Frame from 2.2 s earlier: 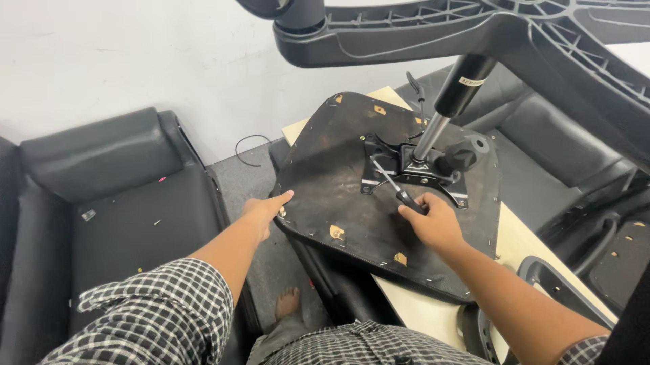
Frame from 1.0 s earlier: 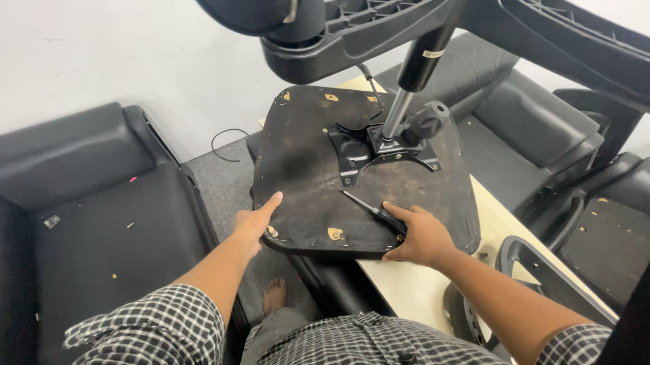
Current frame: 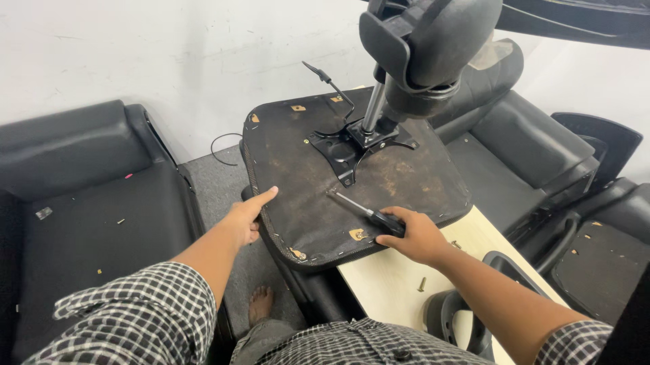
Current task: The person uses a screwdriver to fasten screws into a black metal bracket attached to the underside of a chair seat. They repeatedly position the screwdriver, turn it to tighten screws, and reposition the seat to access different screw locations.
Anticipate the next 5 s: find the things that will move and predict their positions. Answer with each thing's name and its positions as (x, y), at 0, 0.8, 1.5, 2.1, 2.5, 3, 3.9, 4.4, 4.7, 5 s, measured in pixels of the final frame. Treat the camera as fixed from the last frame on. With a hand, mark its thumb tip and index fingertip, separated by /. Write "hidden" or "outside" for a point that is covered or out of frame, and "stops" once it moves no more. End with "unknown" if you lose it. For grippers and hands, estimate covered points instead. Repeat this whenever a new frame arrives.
black office chair seat with wheeled base: (361, 157) (358, 163) (373, 168) (374, 170) (370, 173) (370, 178) (371, 176) (370, 185) stops
black-handled screwdriver: (374, 215) (382, 205) (389, 196) (371, 203) (372, 213) (383, 216) (358, 195) (348, 166) (346, 164) (344, 162)
small brass screw: (307, 141) (307, 141) (307, 141) (307, 141) (307, 141) (307, 141) (307, 141) (307, 141) (307, 141) (309, 188)
left hand: (276, 190)/(269, 207) (292, 210)/(277, 230) (313, 213)/(298, 236) (282, 170)/(274, 192) (282, 185)/(274, 208) (286, 207)/(280, 231) (305, 226)/(295, 191) (321, 246)/(317, 187) (322, 246)/(322, 190) (322, 245)/(323, 189)
right hand: (382, 242)/(385, 216) (384, 227)/(396, 193) (389, 215)/(404, 209) (373, 225)/(384, 203) (379, 232)/(382, 210) (390, 233)/(389, 213) (369, 208)/(376, 193) (354, 155)/(364, 138) (349, 156)/(357, 136) (340, 141)/(356, 130)

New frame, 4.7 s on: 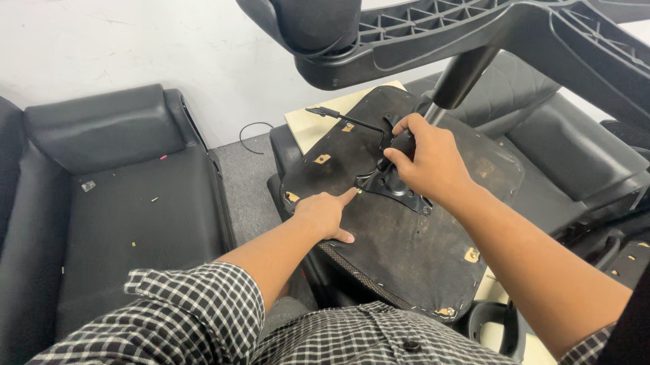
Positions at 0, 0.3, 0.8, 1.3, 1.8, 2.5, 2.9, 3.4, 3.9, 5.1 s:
black-handled screwdriver: (385, 163) (382, 161) (375, 158) (373, 158) (375, 159) (374, 163) (375, 163) (371, 156) (377, 160) (390, 163)
left hand: (351, 245)/(352, 188) (351, 244)/(354, 187) (353, 244)/(355, 187) (350, 239)/(353, 186) (351, 241)/(353, 187) (356, 233)/(352, 189) (375, 184)/(367, 159) (347, 241)/(343, 206) (346, 242)/(343, 206) (346, 249)/(348, 202)
right hand: (389, 155)/(398, 134) (380, 139)/(397, 128) (376, 153)/(372, 142) (381, 151)/(376, 136) (386, 155)/(379, 146) (376, 114)/(372, 143) (384, 116)/(373, 134) (365, 142)/(366, 133) (370, 142)/(385, 140) (414, 111)/(403, 141)

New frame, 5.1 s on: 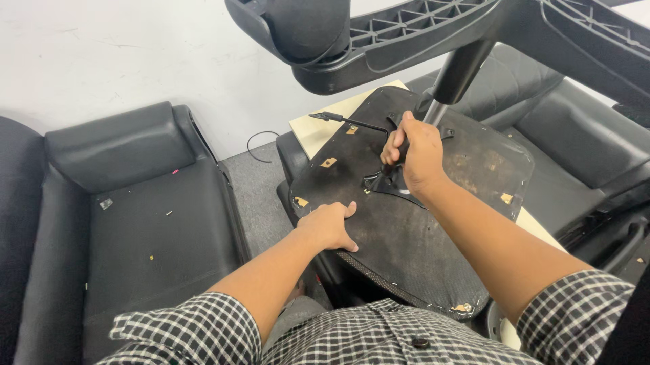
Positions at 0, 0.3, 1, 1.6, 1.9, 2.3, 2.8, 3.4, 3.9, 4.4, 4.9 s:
black-handled screwdriver: (389, 165) (385, 168) (377, 161) (382, 161) (383, 162) (372, 162) (375, 156) (383, 159) (386, 165) (380, 164) (373, 159)
right hand: (409, 112)/(401, 143) (404, 111)/(395, 145) (379, 150)/(375, 150) (388, 152)/(383, 147) (372, 145)/(394, 140) (368, 154)/(366, 142) (393, 156)/(371, 135) (399, 145)/(381, 135) (383, 137)/(403, 148) (370, 138)/(388, 142) (366, 146)/(364, 129)

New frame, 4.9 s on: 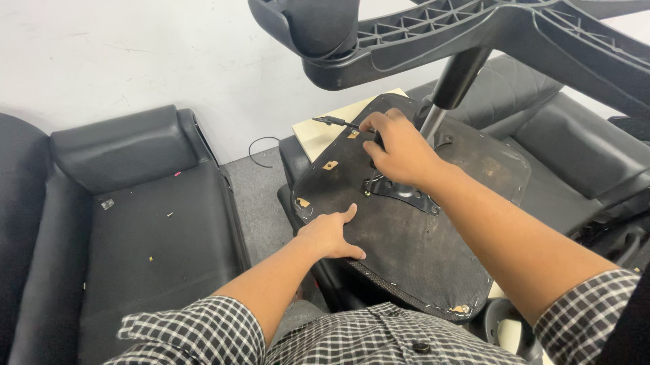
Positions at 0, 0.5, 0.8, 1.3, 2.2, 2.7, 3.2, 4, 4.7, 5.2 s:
black-handled screwdriver: (375, 160) (417, 177) (405, 192) stops
left hand: (359, 260)/(352, 204) (356, 253)/(351, 205) (358, 238)/(352, 206) (366, 206)/(358, 192) (370, 190)/(359, 196) (357, 197)/(359, 188) (361, 196)/(361, 189) (364, 196)/(360, 192) (364, 201)/(360, 192) (366, 202)/(363, 184)
right hand: (368, 147)/(366, 131) (438, 165)/(444, 162) (436, 190)/(441, 189) (423, 194)/(427, 205) (419, 199)/(424, 204) stops

